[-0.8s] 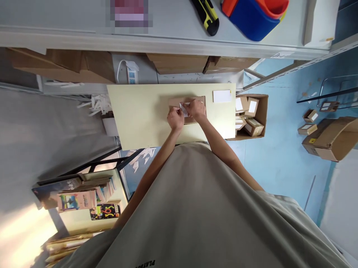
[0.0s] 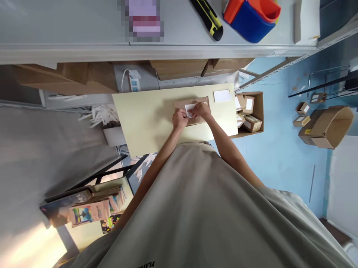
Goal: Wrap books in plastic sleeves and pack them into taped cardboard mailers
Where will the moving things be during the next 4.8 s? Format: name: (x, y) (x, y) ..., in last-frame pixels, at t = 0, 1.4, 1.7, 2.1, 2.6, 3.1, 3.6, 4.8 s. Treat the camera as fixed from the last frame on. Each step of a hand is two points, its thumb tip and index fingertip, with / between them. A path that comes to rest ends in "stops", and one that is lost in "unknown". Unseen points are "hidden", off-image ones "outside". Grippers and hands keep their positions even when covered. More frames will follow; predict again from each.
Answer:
taped cardboard mailer: (192, 112) (194, 113) (207, 129) (210, 128) (256, 124) (274, 130) (278, 128) hidden
white shipping label: (191, 110) (198, 110) hidden hidden hidden (274, 124) (275, 123) hidden
left hand: (187, 118)/(187, 114) (182, 130)/(183, 125) (193, 130)/(192, 132) (201, 131)/(197, 133) (248, 125)/(245, 127) (273, 134)/(267, 138) (274, 134)/(271, 137) (193, 190)/(194, 192)
right hand: (188, 112)/(193, 115) (206, 122)/(207, 121) (221, 126)/(222, 130) (225, 126)/(226, 130) (271, 125)/(265, 128) (287, 127)/(284, 128) (286, 121)/(288, 121) (203, 166)/(199, 162)

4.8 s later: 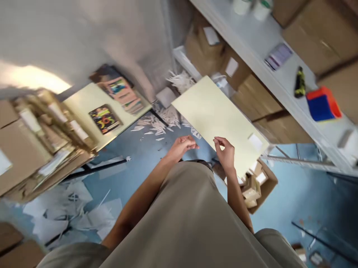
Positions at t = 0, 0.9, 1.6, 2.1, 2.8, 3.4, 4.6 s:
black 365 book: (105, 119) (105, 120) (114, 123) (101, 108) (204, 105) (226, 107) (220, 102)
left hand: (196, 140)/(192, 145) (97, 127)/(97, 125) (100, 125)/(102, 128) (59, 108)/(74, 113) (198, 96)/(197, 103) (224, 116)/(224, 111) (223, 105)/(220, 101)
right hand: (216, 140)/(213, 139) (106, 123)/(108, 122) (108, 127)/(110, 123) (79, 101)/(102, 88) (217, 101)/(222, 97) (229, 101)/(225, 108) (227, 97)/(220, 101)

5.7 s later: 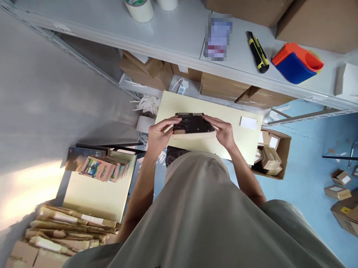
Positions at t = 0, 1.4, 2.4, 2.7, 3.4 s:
black 365 book: (193, 125) (195, 120) (174, 125) (178, 128) (179, 112)
left hand: (180, 127)/(177, 122) (192, 130)/(194, 126) unknown
right hand: (207, 126)/(203, 119) (196, 126)/(198, 125) (171, 139)/(171, 141) (182, 127)/(185, 134) (172, 112)/(173, 115)

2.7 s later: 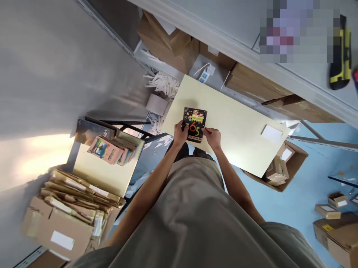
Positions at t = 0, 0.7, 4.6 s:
black 365 book: (194, 125) (191, 102) (191, 102)
translucent white wrapping sheet: hidden (156, 100) (153, 108)
right hand: (199, 126)/(201, 133) (190, 103)/(190, 106) (158, 93)/(163, 96)

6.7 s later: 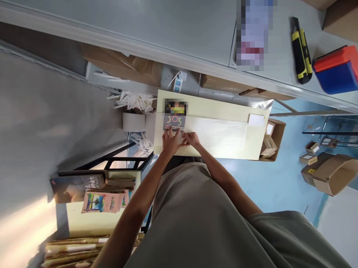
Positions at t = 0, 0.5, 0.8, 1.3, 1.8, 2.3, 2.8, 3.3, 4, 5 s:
black 365 book: (175, 116) (175, 116) (176, 115) (184, 113) (215, 110) (226, 139) (222, 133) (221, 133) (225, 134) (222, 131)
translucent white wrapping sheet: (205, 133) (203, 132) (204, 130) (220, 133) (220, 133) (220, 133) (220, 133) (220, 133) (212, 135) (195, 128)
left hand: (186, 144)/(179, 128) (173, 112)/(164, 107) (176, 109)/(168, 107) (187, 109)/(181, 102) (218, 112)/(209, 103) (225, 135)/(216, 133) (218, 129)/(211, 128) (218, 128)/(211, 126) (219, 130)/(214, 127) (221, 133)/(218, 135)
right hand: (180, 132)/(182, 139) (182, 132)/(183, 140) (181, 131)/(182, 140) (180, 131)/(180, 140) (205, 134)/(203, 138) (236, 139)/(229, 138) (232, 133)/(226, 132) (235, 131)/(231, 131) (238, 139)/(234, 140) (227, 122)/(228, 126)

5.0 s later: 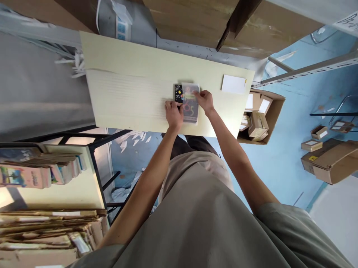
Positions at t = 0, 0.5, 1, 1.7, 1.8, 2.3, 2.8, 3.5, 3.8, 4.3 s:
black 365 book: (186, 103) (185, 101) (180, 102) (162, 100) (160, 100) (159, 103) stops
translucent white wrapping sheet: (143, 95) (139, 92) (135, 93) (135, 92) (133, 93) (140, 99) stops
yellow and black utility knife: outside outside outside outside outside outside outside (181, 109) (165, 111) (153, 95)
left hand: (184, 104)/(180, 106) (193, 120)/(193, 106) (181, 118)/(179, 117) unknown
right hand: (192, 90)/(196, 96) (192, 88)/(196, 92) (181, 95)/(183, 89) (157, 85)/(157, 83) (157, 87)/(156, 82) (178, 78)/(172, 61) outside (176, 111)/(179, 105) (159, 115)/(163, 106) (146, 99)/(153, 89)

